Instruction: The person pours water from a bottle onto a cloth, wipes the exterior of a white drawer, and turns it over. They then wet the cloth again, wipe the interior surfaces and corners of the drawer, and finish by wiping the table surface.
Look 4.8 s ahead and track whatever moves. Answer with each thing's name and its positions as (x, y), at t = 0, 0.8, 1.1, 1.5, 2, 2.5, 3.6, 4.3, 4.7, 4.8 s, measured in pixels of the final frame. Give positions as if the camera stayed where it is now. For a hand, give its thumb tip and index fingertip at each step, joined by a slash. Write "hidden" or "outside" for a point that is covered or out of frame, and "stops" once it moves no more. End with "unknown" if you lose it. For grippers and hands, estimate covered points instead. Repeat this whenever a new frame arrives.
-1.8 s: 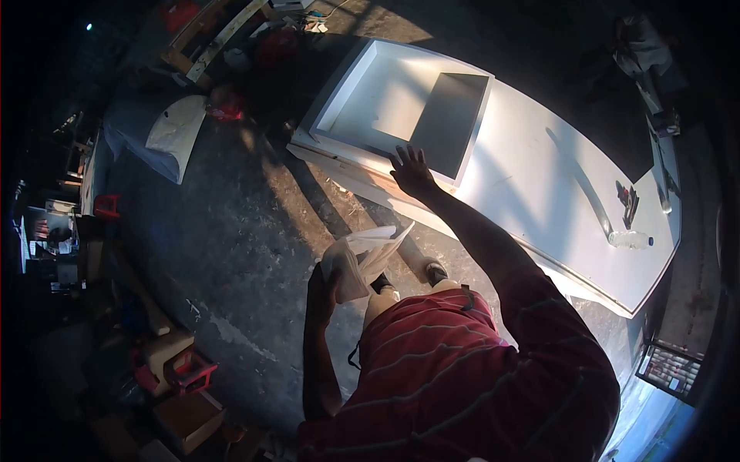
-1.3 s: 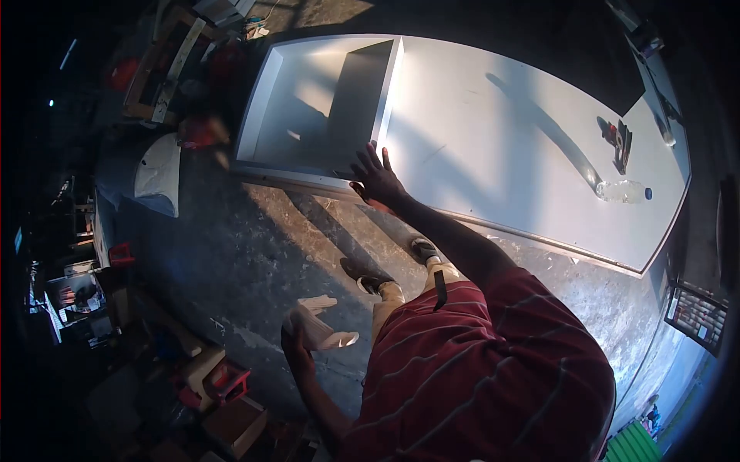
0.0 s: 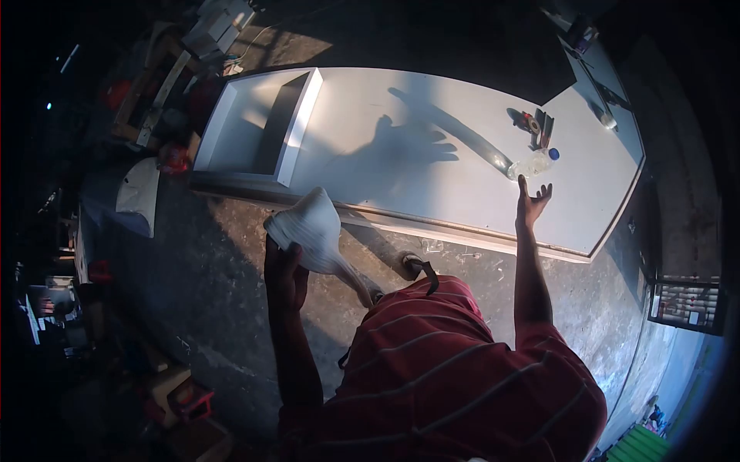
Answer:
white ribbed cloth: (310, 231) (254, 124) (242, 124) (226, 135) (244, 137) (250, 144) (246, 144) (255, 136) (267, 125) (271, 125)
clear plastic bottle with blue cap: (533, 164) (434, 123) (293, 126) (262, 125) (267, 128) (271, 123) (272, 138) (429, 125) (440, 129) (439, 128)
left hand: (298, 244)/(283, 214) (236, 126)/(227, 107) (224, 131)/(224, 112) (218, 128)/(211, 124) (238, 137)/(239, 132) (243, 143)/(244, 132) (240, 146)/(237, 133) (246, 140)/(248, 125) (256, 128)/(257, 113) (258, 127)/(259, 112)
right hand: (521, 174)/(550, 181) (423, 130)/(429, 107) (286, 133)/(287, 105) (257, 135)/(260, 109) (260, 135)/(264, 115) (265, 132)/(266, 122) (264, 145)/(268, 128) (422, 120)/(450, 119) (433, 125)/(455, 126) (435, 131)/(459, 134)

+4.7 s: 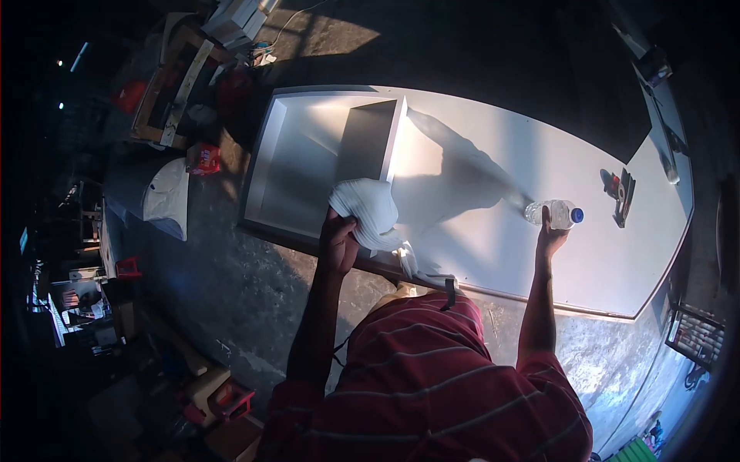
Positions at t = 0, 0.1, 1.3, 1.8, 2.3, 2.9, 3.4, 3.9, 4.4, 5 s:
white wooden drawer: (324, 165) (324, 165) (323, 168) (293, 146) (288, 93) (270, 120) (273, 125) (268, 120) (261, 116) (260, 119)
white ribbed cloth: (369, 211) (374, 212) (460, 208) (468, 248) (459, 228) (358, 160) (352, 153) (365, 160) (334, 122) (342, 131)
left hand: (355, 218)/(348, 186) (358, 218)/(352, 185) (334, 246)/(332, 235) (278, 158)/(270, 167) (198, 42)/(200, 53) (252, 68)/(234, 83) (259, 70)/(239, 87) (261, 63)/(250, 75) (263, 56)/(260, 67) (261, 62)/(253, 74)
right hand: (545, 205)/(564, 205) (548, 214)/(567, 217) (471, 213)/(466, 205) (477, 259)/(477, 246) (460, 243)/(461, 229) (356, 186)/(355, 145) (322, 188)/(330, 147) (358, 169)/(373, 134) (314, 132)/(318, 87) (331, 140)/(341, 100)

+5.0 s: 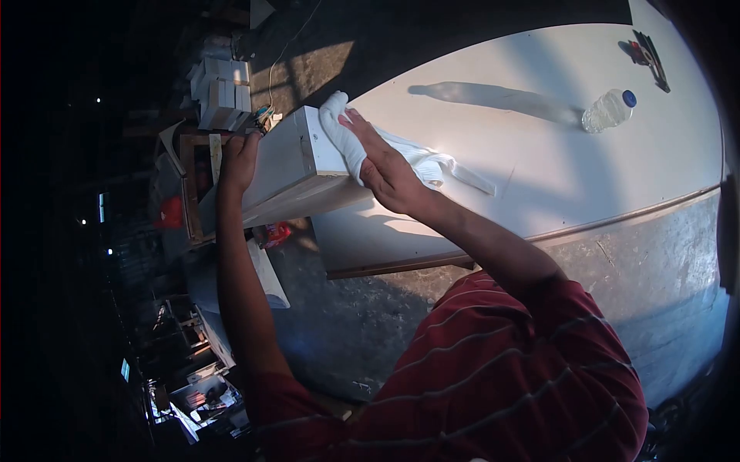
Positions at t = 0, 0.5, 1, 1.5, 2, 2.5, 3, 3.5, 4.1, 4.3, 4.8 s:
white wooden drawer: (295, 173) (297, 174) (303, 172) (307, 171) (307, 168) stops
white ribbed cloth: (364, 144) (392, 145) (416, 157) (435, 156) (440, 155) (435, 159) (434, 155) (426, 158) (425, 156) (448, 159) (438, 161)
right hand: (360, 158)/(344, 117) (379, 162)/(361, 128) (402, 170)/(393, 139) (419, 156)/(417, 139) (462, 136)/(433, 139) (424, 169)/(418, 149) (431, 139)/(426, 144) (393, 164)/(395, 133) (404, 162)/(393, 139) (436, 159)/(433, 151) (415, 155)/(411, 136)

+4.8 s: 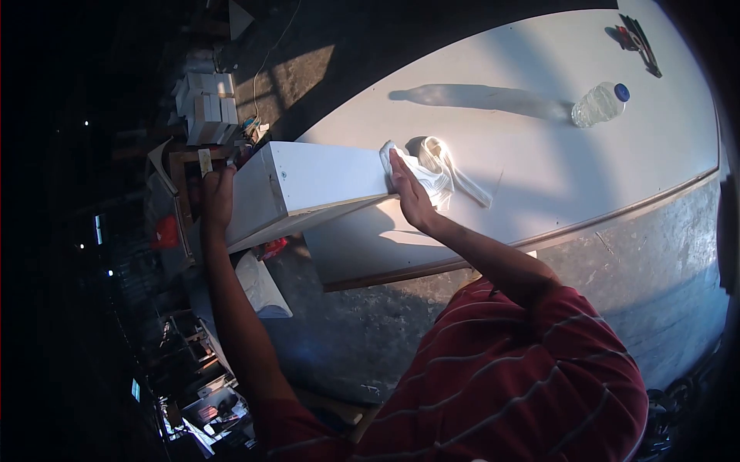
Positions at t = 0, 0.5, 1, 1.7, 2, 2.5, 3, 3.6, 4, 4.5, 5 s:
white wooden drawer: (289, 192) (278, 196) (278, 196) (272, 201) (272, 201) (292, 195) (295, 210) (241, 234) (250, 257) (267, 257) (251, 249)
white ribbed cloth: (422, 173) (374, 187) (348, 168) (340, 184) (342, 178) (433, 174) (430, 178) (363, 180) (344, 173) (342, 190) (315, 180)
left hand: (228, 159)/(234, 180) (234, 156)/(238, 175) (234, 157)/(239, 173) (232, 158)/(236, 175) (233, 159)/(236, 176) (232, 160)/(236, 182) (230, 178)/(235, 195) (233, 171)/(254, 147) (246, 169)/(256, 151) (257, 165)/(255, 148) (250, 164)/(256, 146)
right hand: (397, 170)/(393, 149) (353, 207)/(332, 170) (323, 185)/(301, 153) (302, 216)/(280, 169) (308, 217)/(287, 167) (413, 164)/(411, 154) (407, 177)/(402, 160) (354, 184)/(333, 148) (342, 177)/(321, 151) (328, 183)/(308, 162) (303, 196)/(275, 153)

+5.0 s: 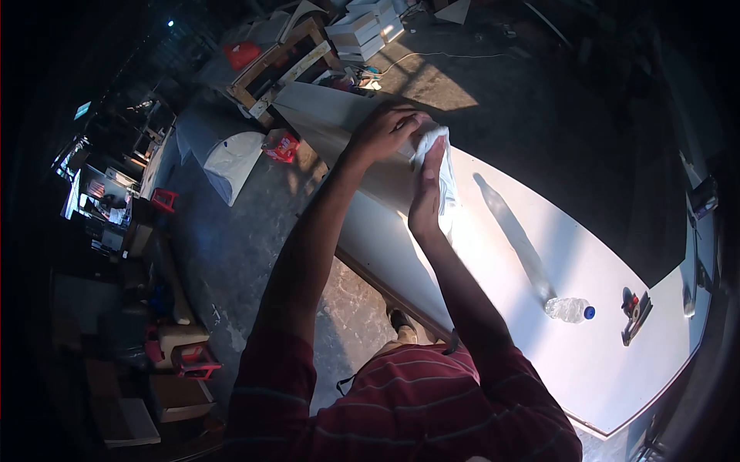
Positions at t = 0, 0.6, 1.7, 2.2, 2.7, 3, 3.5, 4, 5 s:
white wooden drawer: (353, 144) (373, 135) (347, 193) (346, 192) (347, 191) (349, 189) (347, 191) (345, 193) (347, 198)
white ribbed cloth: (439, 167) (454, 189) (428, 214) (424, 207) (430, 213) (434, 215) (439, 204) (419, 213) (443, 226)
left hand: (418, 118)/(426, 115) (418, 116)/(426, 116) (338, 233)/(354, 209) (339, 236)/(352, 207) (342, 231)/(356, 204) (346, 229)/(358, 202) (344, 230)/(356, 205) (335, 239)/(348, 212) (325, 252)/(340, 224)
right hand: (431, 166)/(438, 134) (438, 175)/(449, 149) (409, 217)/(398, 209) (389, 216)/(385, 217) (398, 192)/(397, 196) (413, 206)/(404, 198) (435, 194)/(437, 177) (399, 234)/(391, 214) (430, 219)/(426, 211)

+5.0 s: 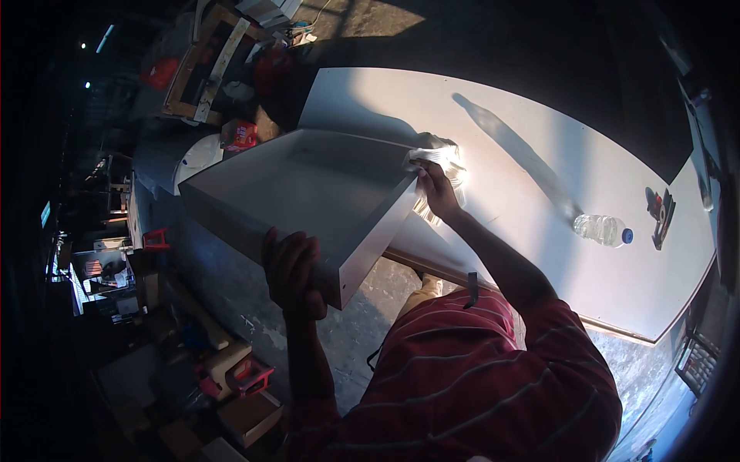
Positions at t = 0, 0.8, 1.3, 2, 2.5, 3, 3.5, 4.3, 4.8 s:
white ribbed cloth: (439, 171) (430, 175) (432, 174) (417, 180) (434, 182) (418, 177) (441, 158) (507, 224) (471, 216)
right hand: (421, 168)/(413, 159) (419, 192)/(410, 174) (418, 182)/(409, 170) (402, 219)/(390, 202) (432, 157)/(430, 149) (396, 213)/(387, 198) (462, 139)/(442, 138) (530, 205)/(532, 200) (396, 232)/(381, 175)

